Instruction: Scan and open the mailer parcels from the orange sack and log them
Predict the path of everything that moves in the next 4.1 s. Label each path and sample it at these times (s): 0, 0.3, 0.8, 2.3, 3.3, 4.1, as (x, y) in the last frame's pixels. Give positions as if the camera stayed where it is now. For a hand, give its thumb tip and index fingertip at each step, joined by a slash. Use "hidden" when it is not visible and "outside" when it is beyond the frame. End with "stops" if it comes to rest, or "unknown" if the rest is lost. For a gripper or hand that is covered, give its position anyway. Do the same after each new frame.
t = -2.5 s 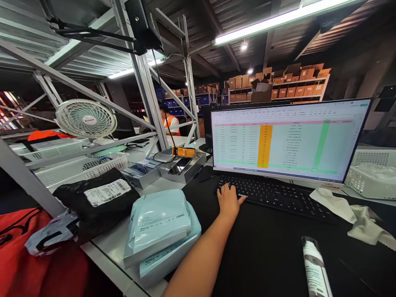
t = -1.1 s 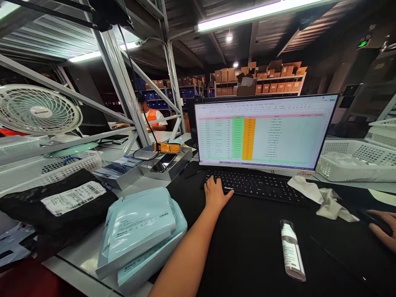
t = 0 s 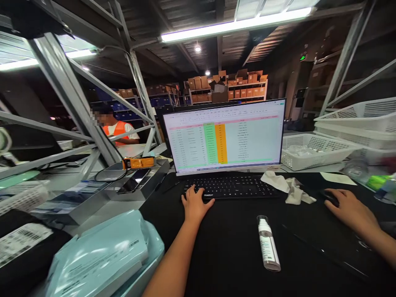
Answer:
left hand: (211, 199)/(204, 190) (210, 195)/(204, 190) (210, 195)/(203, 189) (209, 196)/(204, 190) (208, 193)/(203, 189) (203, 194)/(196, 191)
right hand: (328, 198)/(328, 191) (329, 198)/(328, 191) (330, 198)/(328, 191) (240, 184)/(234, 179) (284, 197)/(270, 186) (325, 200)/(325, 189)

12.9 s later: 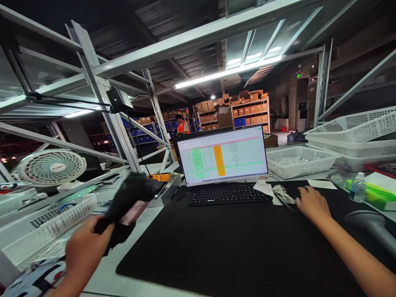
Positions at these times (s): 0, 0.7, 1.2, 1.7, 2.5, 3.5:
black mailer parcel with white label: (129, 208) (147, 235) (137, 237) (164, 208) stops
left hand: (110, 220)/(107, 220) (128, 244)/(133, 243) (147, 237)/(147, 223) (215, 198)/(213, 192) (208, 197)/(205, 194) (209, 198)/(205, 196)
right hand: (297, 198)/(297, 190) (307, 202)/(305, 194) (310, 201)/(309, 194) stops

